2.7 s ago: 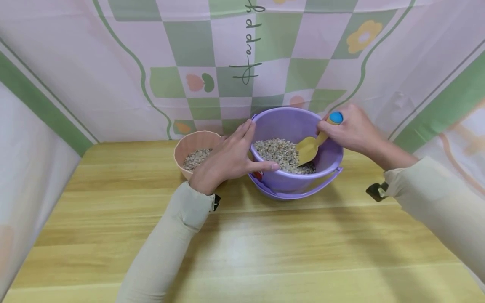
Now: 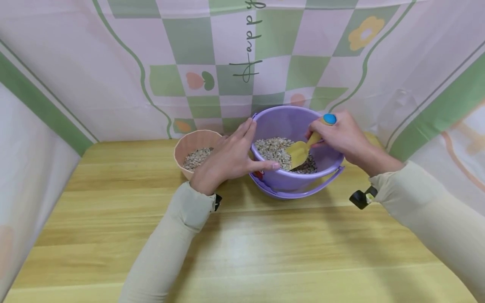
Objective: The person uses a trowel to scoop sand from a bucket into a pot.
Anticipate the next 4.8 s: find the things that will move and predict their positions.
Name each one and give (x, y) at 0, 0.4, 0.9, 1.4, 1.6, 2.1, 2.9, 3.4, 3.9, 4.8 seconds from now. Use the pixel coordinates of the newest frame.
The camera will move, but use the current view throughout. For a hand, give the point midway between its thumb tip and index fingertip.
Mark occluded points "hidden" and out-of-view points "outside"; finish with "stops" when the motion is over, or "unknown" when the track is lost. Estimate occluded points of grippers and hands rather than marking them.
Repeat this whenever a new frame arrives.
right hand: (318, 130) (316, 130) (315, 130) (314, 128) (315, 128) (315, 126) (317, 124) (317, 124) (317, 125) (326, 120)

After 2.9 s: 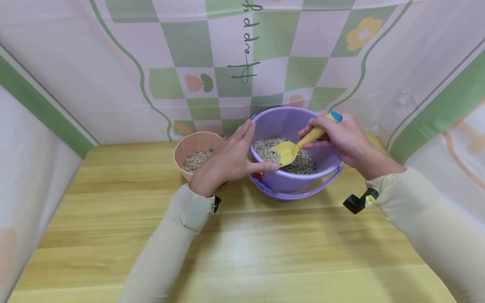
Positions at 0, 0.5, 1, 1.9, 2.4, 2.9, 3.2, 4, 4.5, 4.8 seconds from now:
yellow toy trowel with blue handle tip: (302, 143) (301, 142) (300, 141) (302, 139) (305, 135) (313, 131) (318, 128) (316, 119) (296, 118) (282, 119)
right hand: (315, 125) (315, 124) (316, 126) (324, 120) (331, 118) (344, 114) (351, 110) (350, 100) (328, 98) (311, 96)

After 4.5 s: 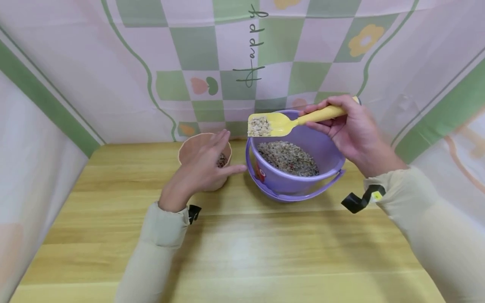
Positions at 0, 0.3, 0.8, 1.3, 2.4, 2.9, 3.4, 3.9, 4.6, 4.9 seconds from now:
yellow toy trowel with blue handle tip: (299, 121) (285, 122) (265, 121) (248, 127) (243, 131) (253, 125) (275, 116) (308, 114) (329, 126) (334, 130)
left hand: (246, 148) (231, 149) (217, 152) (209, 152) (208, 153) (209, 153) (208, 153) (216, 151) (245, 141) (260, 141)
right hand: (331, 102) (314, 101) (291, 101) (267, 109) (253, 120) (265, 112) (296, 99) (336, 99) (352, 113) (351, 117)

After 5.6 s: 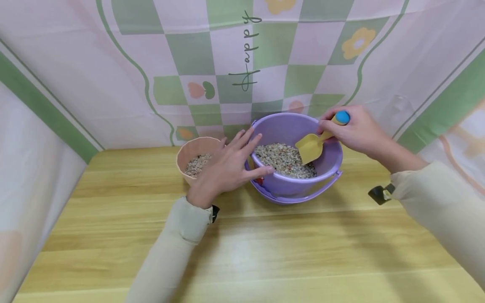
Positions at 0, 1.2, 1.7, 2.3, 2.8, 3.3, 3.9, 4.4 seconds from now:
yellow toy trowel with blue handle tip: (323, 137) (311, 144) (304, 144) (301, 144) stops
right hand: (327, 126) (317, 131) (310, 131) (309, 130) (307, 129) (310, 129) (312, 127) (315, 128)

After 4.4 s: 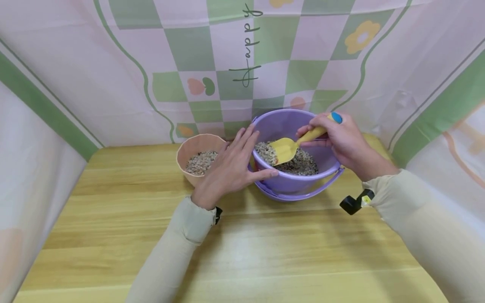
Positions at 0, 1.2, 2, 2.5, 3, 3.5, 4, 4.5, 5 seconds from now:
yellow toy trowel with blue handle tip: (299, 141) (299, 139) (302, 137) (308, 136) (314, 132) (314, 126) (305, 120) (283, 116) (259, 121)
right hand: (318, 125) (321, 122) (329, 119) (339, 119) (345, 114) (348, 107) (343, 100) (313, 95) (284, 100)

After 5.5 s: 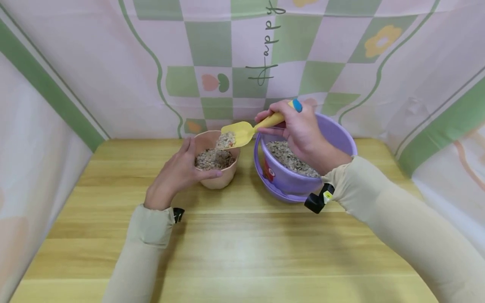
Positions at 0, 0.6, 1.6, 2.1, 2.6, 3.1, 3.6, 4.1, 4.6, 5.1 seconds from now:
yellow toy trowel with blue handle tip: (258, 127) (256, 131) (312, 108) (318, 135) (314, 142) (315, 144) (317, 146) (317, 149) stops
right hand: (278, 110) (267, 118) (345, 89) (341, 115) (335, 121) (342, 121) (349, 119) (353, 124) (356, 125) (358, 129)

